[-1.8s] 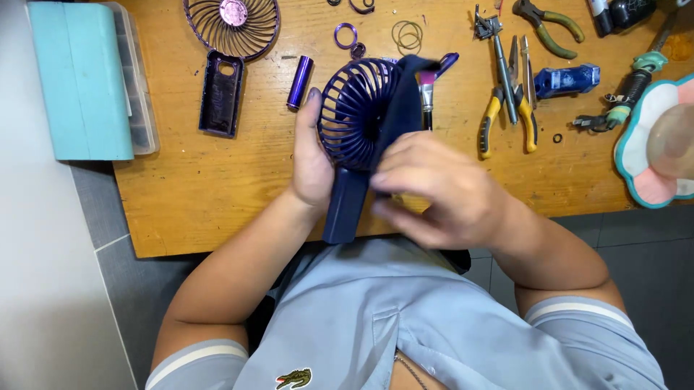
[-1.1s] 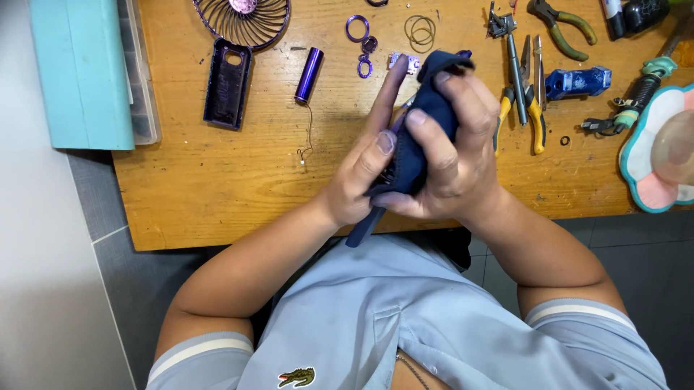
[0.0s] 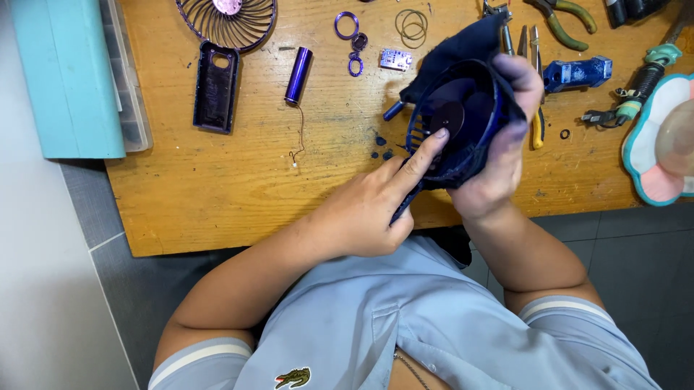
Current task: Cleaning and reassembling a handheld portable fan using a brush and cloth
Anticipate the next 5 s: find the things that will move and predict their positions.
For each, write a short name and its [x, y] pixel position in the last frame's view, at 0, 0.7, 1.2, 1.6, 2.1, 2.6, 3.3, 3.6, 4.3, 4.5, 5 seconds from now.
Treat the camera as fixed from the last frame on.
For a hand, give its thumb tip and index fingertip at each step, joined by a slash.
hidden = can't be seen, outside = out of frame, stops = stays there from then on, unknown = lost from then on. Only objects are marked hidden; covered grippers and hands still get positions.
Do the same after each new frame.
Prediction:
dark blue handheld fan body: [442, 139] [439, 152] [427, 152] [379, 190] [369, 191] [361, 183] [358, 199] [347, 205] [375, 161] [384, 147] [407, 152]
navy cleaning cloth: [472, 54] [484, 84] [464, 107] [428, 97] [428, 98] [419, 99] [415, 94] [418, 99] [413, 109] [432, 104] [446, 105]
left hand: [404, 216]/[438, 132] [407, 216]/[436, 130] [391, 217]/[420, 137] [375, 218]/[402, 188] [370, 221]/[398, 184] [357, 218]/[396, 171] [360, 227]/[390, 185] [356, 226]/[384, 187] [362, 227]/[402, 176] [368, 238]/[407, 179] [390, 224]/[412, 146]
right hand: [514, 132]/[499, 66] [478, 174]/[498, 79] [442, 183]/[468, 93] [400, 189]/[385, 133] [393, 181]/[380, 162] [393, 170]/[378, 166] [394, 218]/[365, 156] [402, 216]/[365, 149] [392, 205]/[379, 140] [409, 208]/[405, 137] [433, 195]/[439, 120]

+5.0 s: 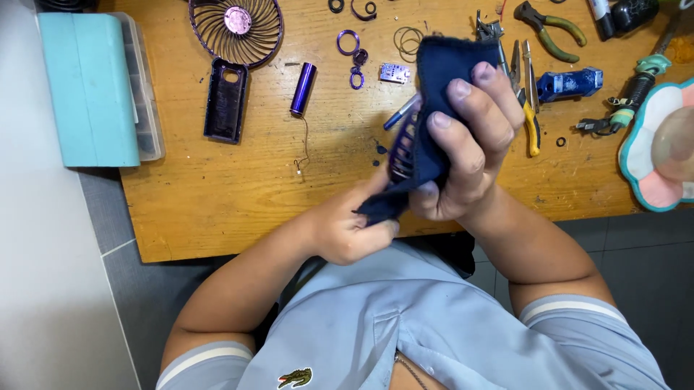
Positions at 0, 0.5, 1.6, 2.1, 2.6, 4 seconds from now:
dark blue handheld fan body: [404, 155] hidden [419, 156] [442, 169] [455, 160] [431, 149]
navy cleaning cloth: [439, 108] [438, 131] [482, 157] [507, 154] [527, 152] [484, 131]
left hand: [391, 227]/[410, 151] [385, 231]/[397, 183] [376, 205]/[423, 167] [381, 197]/[439, 166] [384, 187]/[441, 161] [363, 162]/[426, 160]
right hand: [429, 193]/[433, 122] [440, 207]/[435, 138] [518, 170]/[484, 127] [553, 134]/[495, 104] [567, 113]/[483, 68] [506, 87]/[441, 73]

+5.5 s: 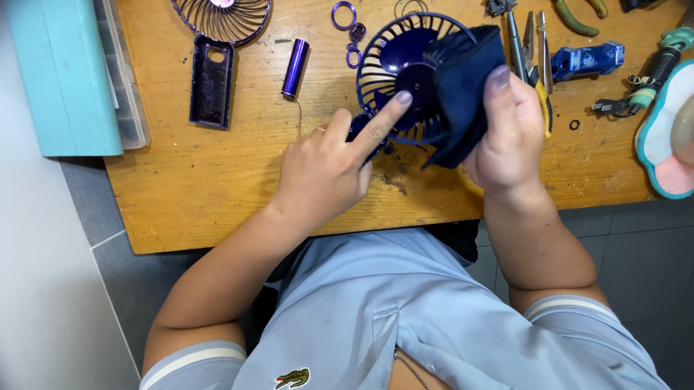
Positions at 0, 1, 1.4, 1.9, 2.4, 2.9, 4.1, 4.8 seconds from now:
dark blue handheld fan body: [403, 95] [375, 81] [376, 77] [425, 88] [428, 135] [406, 155] [412, 161] [416, 170]
navy cleaning cloth: [464, 95] [410, 98] [409, 85] [479, 67] [491, 83] [476, 149] [460, 147] [467, 157]
left hand: [358, 154]/[404, 101] [374, 158]/[381, 92] [377, 127]/[393, 78] [428, 167]/[398, 63] [404, 150]/[416, 100] [402, 127]/[413, 95] [414, 170]/[414, 142] [413, 180]/[416, 155]
right hand: [497, 74]/[454, 77] [407, 140]/[418, 80] [393, 123]/[404, 67] [457, 106]/[454, 70] [493, 118]/[492, 67] [499, 172]/[478, 134] [517, 156]/[434, 139] [521, 178]/[438, 147]

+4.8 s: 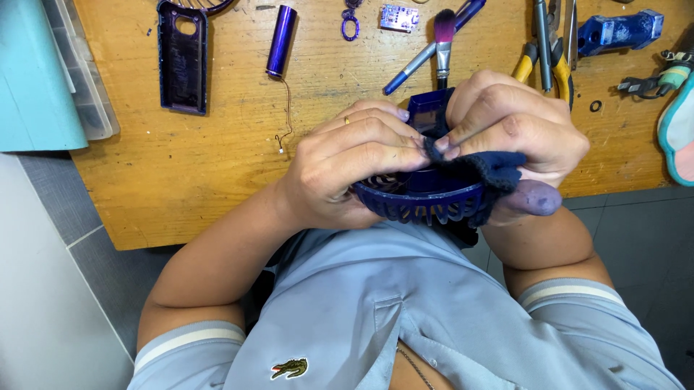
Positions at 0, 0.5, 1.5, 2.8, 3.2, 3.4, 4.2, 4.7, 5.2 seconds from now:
dark blue handheld fan body: [421, 182] [426, 176] [327, 91] [323, 40] [326, 49] [331, 58] [275, 36] [297, 68] [331, 80]
navy cleaning cloth: [483, 170] [486, 152] [356, 127] [338, 101] [321, 133] [405, 140] [358, 109] [379, 115] [405, 127]
left hand: [417, 195]/[421, 163] [411, 181]/[425, 161] [382, 133]/[363, 80] [282, 49]/[372, 23] [268, 46]/[359, 28] [245, 29]/outside [222, 41]/outside [263, 93]/[276, 17] [302, 126]/[306, 37]
right hand: [550, 206]/[447, 150] [575, 166]/[461, 142] [388, 134]/[385, 35] [337, 138]/[345, 57] [346, 144]/[322, 92] [423, 140]/[402, 103] [361, 137]/[359, 84] [359, 142]/[379, 65] [364, 137]/[369, 119]

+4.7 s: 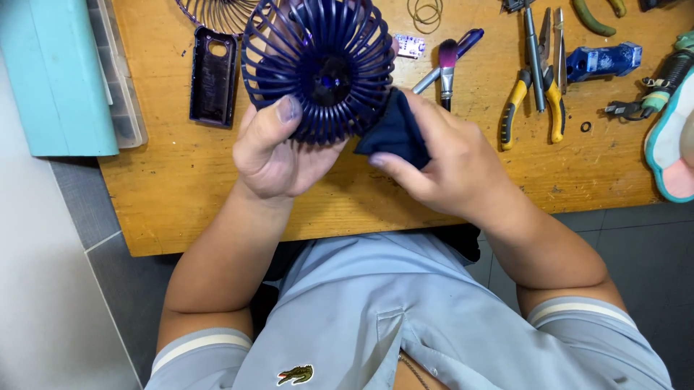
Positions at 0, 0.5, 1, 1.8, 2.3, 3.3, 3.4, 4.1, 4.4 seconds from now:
dark blue handheld fan body: [330, 85] [356, 97] [370, 77] [275, 49] [254, 41] [368, 69] [371, 63] [335, 71] [326, 57]
navy cleaning cloth: [396, 130] [420, 142] [430, 127] [368, 126] [501, 97] [399, 149] [387, 146] [425, 147] [427, 142]
left hand: [298, 105]/[315, 41] [330, 135]/[341, 58] [324, 101]/[342, 33] [332, 87]/[353, 48] [299, 71]/[323, 29] [368, 101]/[399, 101] [372, 102]/[400, 99] [336, 102]/[336, 98] [327, 74]/[326, 61]
right hand: [377, 154]/[398, 87] [382, 149]/[387, 133] [417, 122]/[418, 136] [362, 170]/[370, 119] [524, 85]/[515, 55] [403, 166]/[393, 151] [392, 170]/[383, 154] [449, 144]/[436, 131] [447, 140]/[436, 127]

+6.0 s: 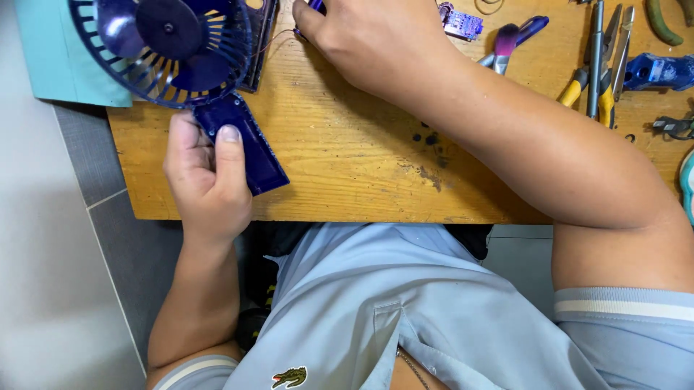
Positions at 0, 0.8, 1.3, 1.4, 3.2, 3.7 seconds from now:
dark blue handheld fan body: [186, 60] [340, 29] [352, 12] stops
navy cleaning cloth: hidden [481, 104] [493, 118] [494, 119] hidden hidden
purple cylindrical battery with wire: [311, 13] [443, 116] [452, 144] [452, 146] hidden [516, 14]
left hand: [228, 127]/[227, 127] [326, 73]/[322, 65] [334, 95]/[302, 65] [340, 96]/[307, 63] unknown
right hand: [332, 15]/[316, 2] [452, 118]/[426, 136] [461, 144]/[438, 166] [462, 144]/[439, 167] unknown

